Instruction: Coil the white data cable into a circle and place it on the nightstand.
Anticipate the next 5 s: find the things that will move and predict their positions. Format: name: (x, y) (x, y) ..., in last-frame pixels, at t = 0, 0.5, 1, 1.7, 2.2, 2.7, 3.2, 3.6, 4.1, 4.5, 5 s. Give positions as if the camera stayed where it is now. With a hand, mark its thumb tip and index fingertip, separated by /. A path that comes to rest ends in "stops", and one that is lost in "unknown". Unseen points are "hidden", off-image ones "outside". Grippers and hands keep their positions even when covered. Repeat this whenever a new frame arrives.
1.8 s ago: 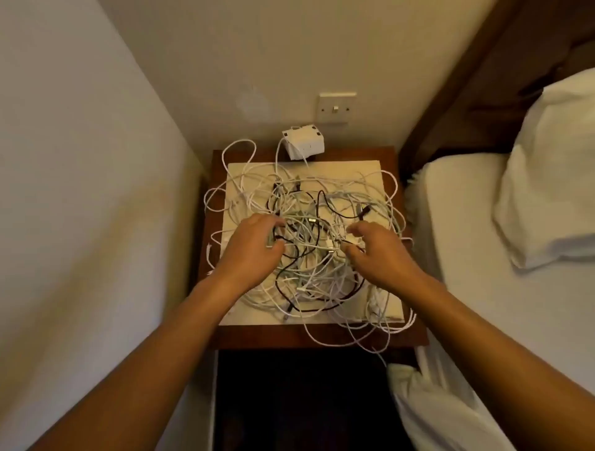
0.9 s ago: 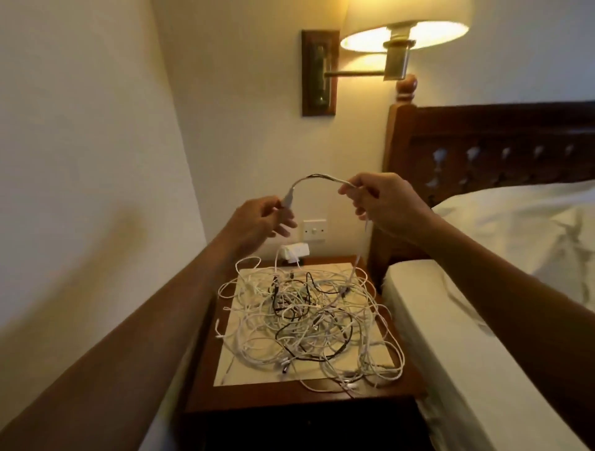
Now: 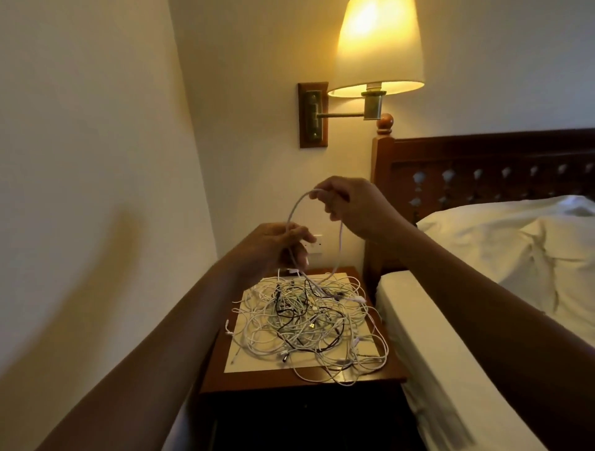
thick white data cable: (325, 197) (321, 250) (391, 187) (308, 419) outside (383, 432) (322, 406) (336, 374) (340, 387) (349, 345) (274, 330)
left hand: (302, 229)/(311, 240) (235, 217)/(250, 221) (276, 269)/(287, 275) (274, 300)/(285, 304) (286, 325)/(297, 329) (297, 331)/(297, 343) (302, 314)/(305, 328) (265, 301)/(267, 322) (277, 283)/(289, 281) (269, 274)/(288, 287) (276, 272)/(284, 263)
right hand: (319, 194)/(312, 196) (378, 284)/(378, 290) (404, 198)/(394, 199) (395, 378)/(398, 377) (404, 413)/(405, 407) (357, 296)/(347, 307) (309, 335)/(303, 333) (326, 292)/(323, 297) (282, 312)/(281, 328) (318, 288)/(312, 297) (276, 357)/(282, 373)

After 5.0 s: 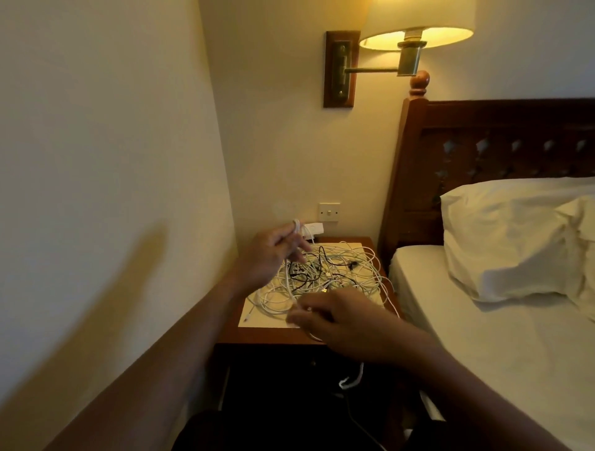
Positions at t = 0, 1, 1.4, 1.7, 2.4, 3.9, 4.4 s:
thick white data cable: (292, 288) (322, 255) (269, 232) (269, 231) (330, 261) (296, 281) (279, 274)
left hand: (295, 233)/(303, 224) (284, 254)/(267, 279) (224, 214)/(225, 229) (212, 211)/(217, 224) (318, 223)/(322, 242) (287, 275)/(275, 295) (271, 266)/(265, 285)
right hand: (294, 313)/(298, 329) (342, 249)/(343, 261) (395, 280)/(394, 294) (425, 295)/(428, 314) (329, 268)/(320, 270) (365, 273)/(361, 278) (377, 275)/(370, 291)

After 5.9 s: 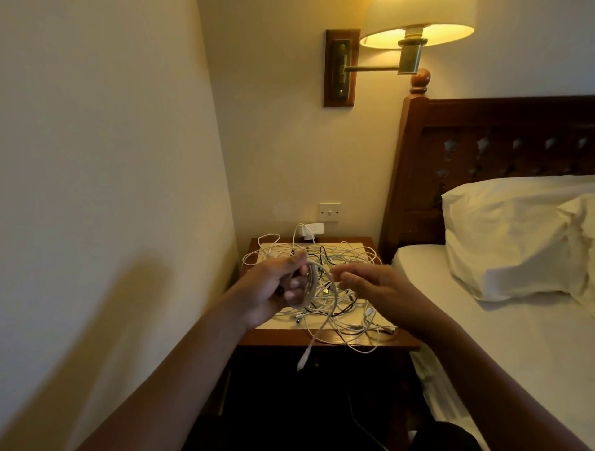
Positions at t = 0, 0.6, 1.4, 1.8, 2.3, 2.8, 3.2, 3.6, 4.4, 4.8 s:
thick white data cable: (316, 285) (315, 291) (306, 273) (312, 284) (323, 284) (324, 285) (277, 263) (318, 276) (314, 287) (320, 297)
left hand: (306, 255)/(305, 273) (318, 259)/(325, 281) (295, 255)/(304, 253) (302, 269)/(311, 270) (312, 268)/(316, 261) (314, 272)/(314, 262) (266, 249)/(272, 249) (301, 267)/(311, 270) (303, 274)/(306, 267) (309, 279)/(315, 273)
right hand: (344, 274)/(330, 270) (333, 278)/(322, 286) (342, 283)/(337, 284) (362, 286)/(356, 284) (342, 283)/(325, 274) (315, 296)/(317, 299) (334, 317)/(331, 310) (343, 296)/(340, 295) (340, 305)/(332, 300) (340, 309)/(323, 310)

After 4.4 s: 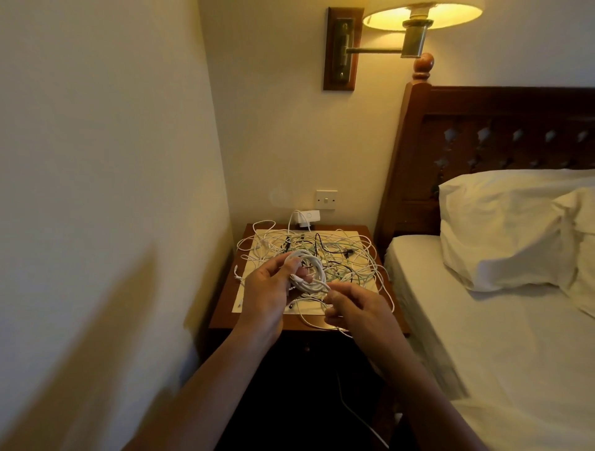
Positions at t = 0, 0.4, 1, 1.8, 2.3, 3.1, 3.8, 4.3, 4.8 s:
thick white data cable: (307, 272) (313, 281) (316, 321) (317, 312) (324, 320) (321, 334) (311, 333) (296, 322) (287, 318)
left hand: (296, 259)/(300, 252) (302, 264)/(308, 258) (310, 277)/(319, 296) (318, 303)/(323, 293) (324, 307)/(327, 284) (319, 335)/(324, 312) (308, 331)/(309, 321) (290, 319)/(294, 310) (281, 318)/(277, 306)
right hand: (333, 290)/(324, 285) (332, 293)/(315, 294) (316, 293)/(322, 288) (336, 303)/(329, 296) (328, 321)/(322, 321) (330, 320)/(322, 323) (321, 327)/(314, 314) (308, 330)/(306, 326) (297, 322)/(295, 321)

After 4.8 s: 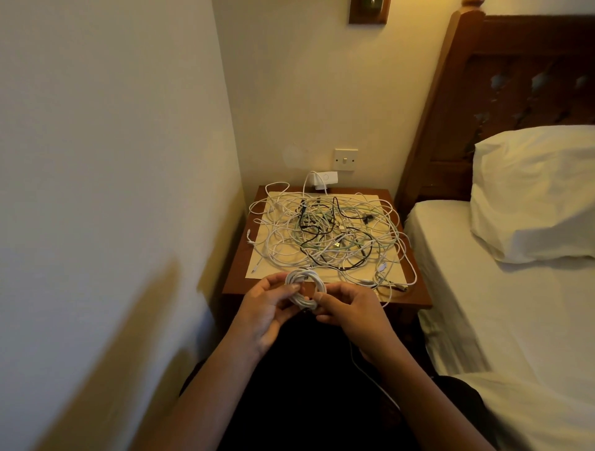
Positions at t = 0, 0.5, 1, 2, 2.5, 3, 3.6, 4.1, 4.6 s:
thick white data cable: (305, 289) (285, 286) (252, 277) stops
thin white data cable: hidden hidden (318, 281) (321, 252) (352, 163) (371, 189) (466, 248) (395, 380) (284, 376)
left hand: (299, 288)/(294, 276) (277, 289)/(274, 279) (247, 272)/(238, 273) (251, 241)/(254, 233) (321, 163)/(328, 175) (343, 114)/(359, 115) (322, 186)/(328, 196) (312, 213)/(324, 225) (281, 245)/(294, 256)
right hand: (316, 293)/(313, 292) (301, 284)/(294, 283) (317, 269)/(312, 267) (304, 224)/(304, 227) (360, 184)/(355, 172) (346, 258)/(339, 255) (488, 221)/(480, 210) (409, 303)/(387, 288) (332, 296)/(332, 292)

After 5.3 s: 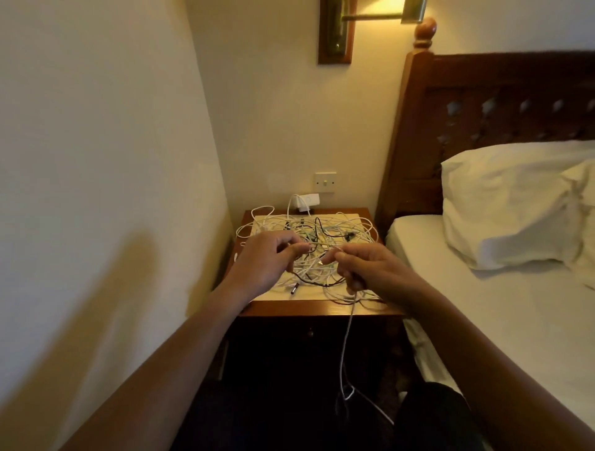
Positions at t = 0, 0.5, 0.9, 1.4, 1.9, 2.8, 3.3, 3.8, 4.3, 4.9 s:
thin white data cable: (350, 325) (320, 213) (337, 312) (363, 253) (348, 310) (368, 324) (318, 226) (355, 288) (260, 215) (320, 267)
left hand: (308, 244)/(309, 254) (218, 166)/(235, 173) (297, 217)/(308, 233) (229, 198)/(231, 202) (277, 207)/(282, 221) (291, 221)/(306, 208) (264, 179)/(288, 175) (286, 222)/(305, 243) (169, 183)/(174, 189) (291, 206)/(303, 222)
right hand: (338, 255)/(323, 263) (380, 253)/(371, 263) (362, 299)/(353, 267) (354, 248)/(349, 256) (360, 312)/(355, 280) (295, 250)/(292, 257) (339, 241)/(328, 249) (313, 207)/(311, 214) (406, 283)/(399, 295) (355, 281)/(351, 254)

